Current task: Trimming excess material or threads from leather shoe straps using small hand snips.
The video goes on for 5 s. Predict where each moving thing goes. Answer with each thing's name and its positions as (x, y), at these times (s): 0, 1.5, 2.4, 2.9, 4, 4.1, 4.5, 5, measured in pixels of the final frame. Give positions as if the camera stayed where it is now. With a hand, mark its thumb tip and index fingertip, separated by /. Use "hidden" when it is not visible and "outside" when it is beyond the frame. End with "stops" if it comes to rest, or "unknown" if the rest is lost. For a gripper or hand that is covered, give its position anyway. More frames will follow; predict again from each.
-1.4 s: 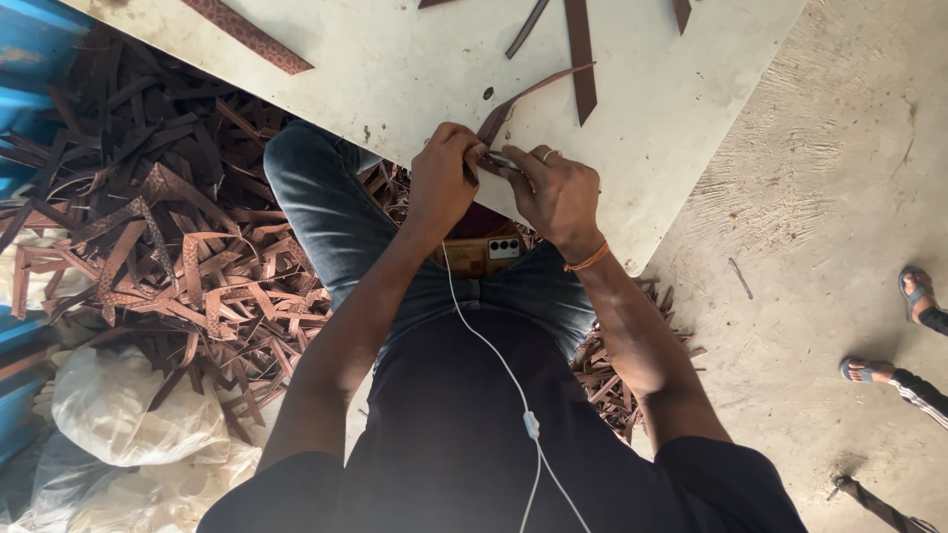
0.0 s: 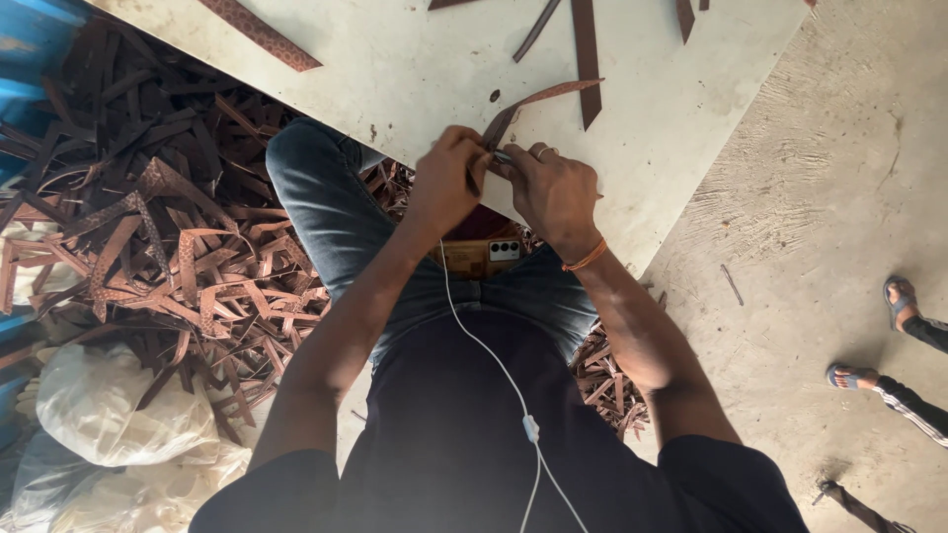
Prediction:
red-handled thread snips: (502, 158) (498, 164) (493, 164) (484, 155) stops
brown V-shaped leather strap: (499, 126) (498, 136) (480, 129) stops
left hand: (487, 158)/(481, 158) (478, 158)/(476, 156) (454, 153)/(450, 144) (456, 153)/(448, 147) (445, 151)/(436, 149) stops
right hand: (504, 164)/(507, 151) (502, 171)/(503, 159) (498, 166)/(499, 148) (482, 160)/(482, 146) (476, 162)/(486, 149) stops

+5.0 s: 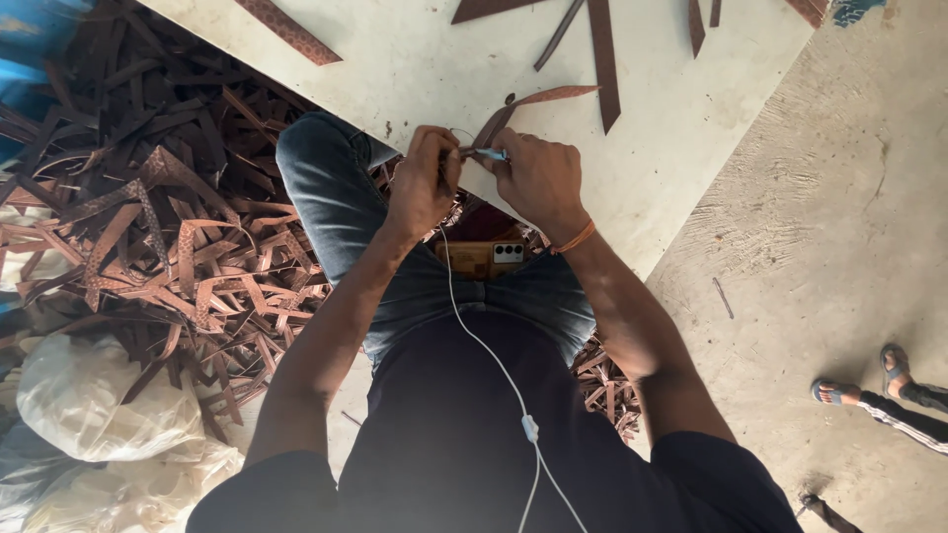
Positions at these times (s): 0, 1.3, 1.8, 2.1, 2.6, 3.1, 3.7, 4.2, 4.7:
red-handled thread snips: (493, 154) (610, 66) (638, 175) (595, 190) (601, 144) (556, 154) (576, 167) (552, 151) (569, 159)
brown V-shaped leather strap: (601, 37) (577, 0) (602, 90) (588, 101) (554, 115) (559, 112) (557, 118) stops
left hand: (460, 149)/(450, 149) (455, 207)/(460, 202) (509, 207)/(510, 194) (516, 210)/(514, 200) (532, 137)/(532, 130) (524, 160)/(528, 138) (527, 132)/(524, 134) stops
right hand: (488, 158)/(502, 151) (588, 69)/(605, 52) (627, 161)/(633, 156) (597, 172)/(598, 163) (593, 140)/(612, 115) (528, 158)/(535, 151) (553, 160)/(569, 134) (556, 156)/(552, 140) (560, 152)/(557, 135)

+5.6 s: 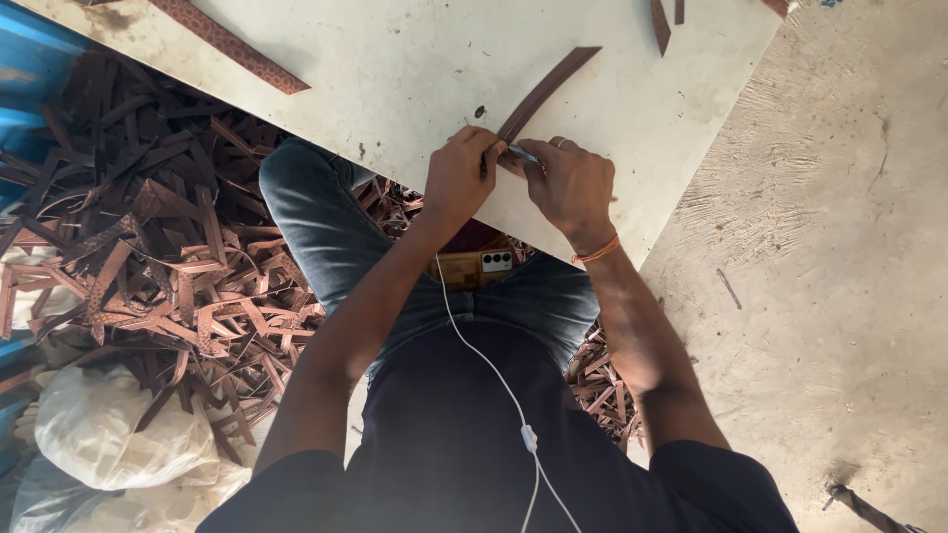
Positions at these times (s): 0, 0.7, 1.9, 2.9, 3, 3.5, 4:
red-handled thread snips: (523, 154) (521, 160) (522, 159) (519, 165) (518, 168) (501, 159) (493, 152)
brown V-shaped leather strap: (510, 130) (512, 132) (504, 131) (495, 130) (487, 132) stops
left hand: (500, 145)/(497, 144) (494, 142)/(492, 143) (481, 141)/(482, 143) (478, 143)/(480, 144) (474, 147)/(474, 142) (452, 157)/(454, 142) (446, 136)/(448, 143)
right hand: (527, 158)/(524, 142) (521, 164)/(518, 147) (519, 166)/(522, 144) (517, 173)/(518, 155) (513, 174)/(518, 151) (495, 166)/(502, 144) (486, 156)/(489, 145)

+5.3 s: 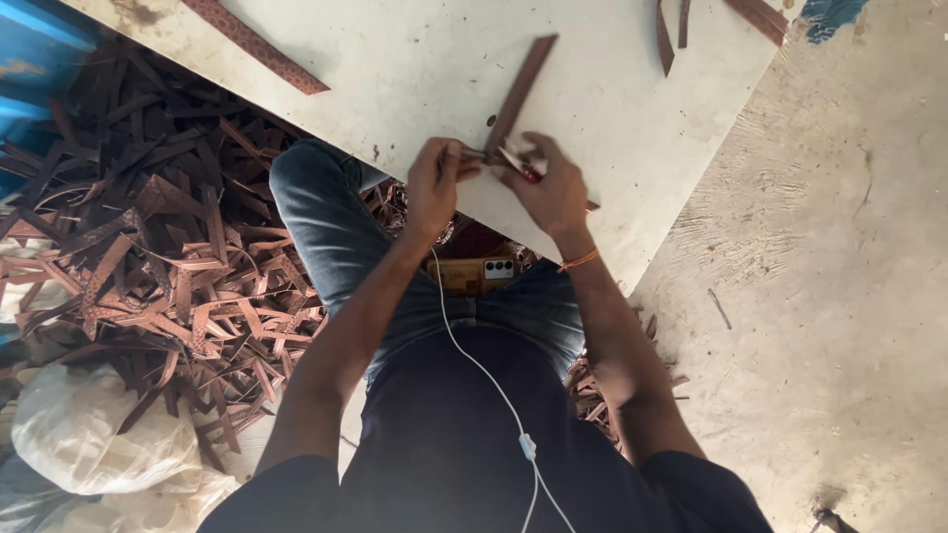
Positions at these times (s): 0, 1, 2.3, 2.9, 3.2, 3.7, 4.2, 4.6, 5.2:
red-handled thread snips: (520, 166) hidden (573, 200) (578, 160) (581, 160) (538, 177) (552, 176) (550, 183) (531, 166)
brown V-shaped leather strap: (498, 138) (392, 166) hidden hidden hidden hidden hidden hidden hidden
brown V-shaped leather strap: (664, 36) (664, 36) (512, 130) (520, 127) (512, 136) (516, 137) (523, 137) stops
left hand: (458, 146)/(469, 150) (442, 221)/(442, 225) (500, 154)/(494, 147) (489, 164)/(497, 145) (495, 163)/(501, 146) (502, 152)/(502, 149) (515, 148)/(507, 152) stops
right hand: (499, 166)/(530, 131) (431, 237)/(420, 199) (557, 198)/(560, 206) (564, 156)/(575, 151) (552, 158)/(555, 158) (540, 182)/(542, 162) (533, 171)/(554, 149) (532, 165)/(539, 156) (536, 171)/(535, 161)

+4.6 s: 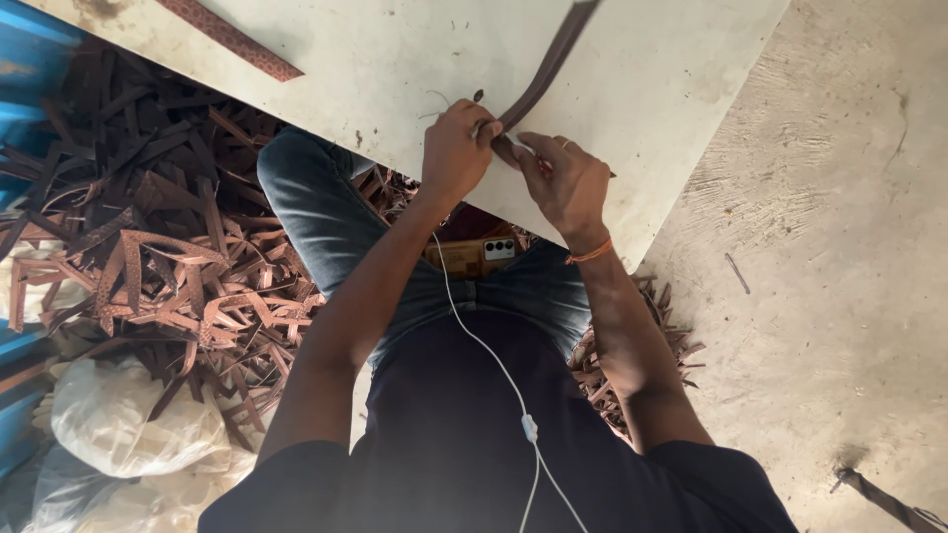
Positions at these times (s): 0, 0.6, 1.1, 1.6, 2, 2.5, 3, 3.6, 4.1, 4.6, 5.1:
red-handled thread snips: (539, 164) (519, 147) (535, 156) (520, 143) (519, 141) (514, 145) (527, 149) (514, 144) (505, 142) (517, 143) (504, 143)
left hand: (497, 124)/(493, 130) (502, 127)/(495, 132) (493, 120)/(487, 127) (495, 122)/(487, 129) (502, 151)/(499, 138) (487, 125)/(485, 126) (481, 121)/(485, 124) (477, 120)/(483, 121) (475, 115)/(482, 120) (483, 136)/(476, 131) (466, 116)/(463, 123)
right hand: (519, 146)/(526, 135) (525, 151)/(523, 141) (523, 148)/(527, 133) (522, 148)/(522, 133) (515, 142)/(519, 135) (518, 148)/(517, 136) (516, 146)/(520, 129) (510, 151)/(517, 134) (511, 147)/(511, 140) (511, 144)/(516, 132) (502, 151)/(507, 132)

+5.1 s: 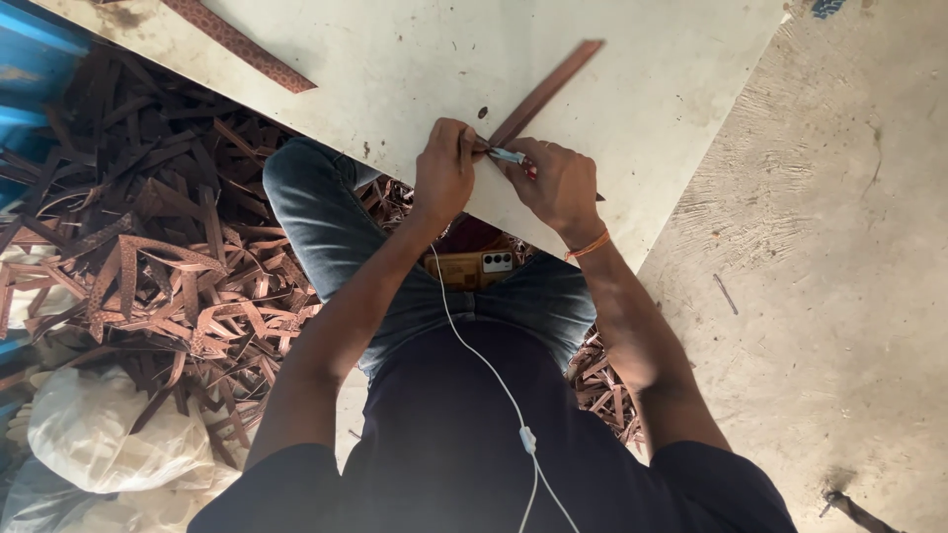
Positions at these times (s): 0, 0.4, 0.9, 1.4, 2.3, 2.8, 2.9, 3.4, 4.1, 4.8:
red-handled thread snips: (508, 155) (511, 156) (521, 176) (364, 258) (580, 191) (583, 202) (586, 203) (600, 208) (615, 215) (632, 230)
brown V-shaped leather strap: (502, 135) (504, 134) (512, 143) (285, 161) hidden hidden hidden hidden hidden hidden
smartphone in tan case: (474, 268) (474, 268) (474, 268) (474, 268) (474, 268) (479, 281) (480, 280) (512, 285) (516, 281) (584, 317)
left hand: (472, 129)/(468, 136) (472, 132)/(470, 137) (396, 141)/(412, 144) (390, 204)/(398, 205) (460, 227)/(454, 217) (473, 267)/(467, 244) (472, 269)/(470, 248) (497, 301)/(512, 250) (485, 291)/(495, 247) (542, 325)/(549, 268)
right hand: (506, 163)/(511, 145) (506, 159)/(514, 145) (503, 188)/(529, 150) (337, 271)/(327, 204) (565, 191)/(588, 166) (577, 201)/(600, 185) (581, 203)/(602, 187) (595, 206)/(616, 193) (607, 220)/(626, 206) (625, 274)/(640, 256)

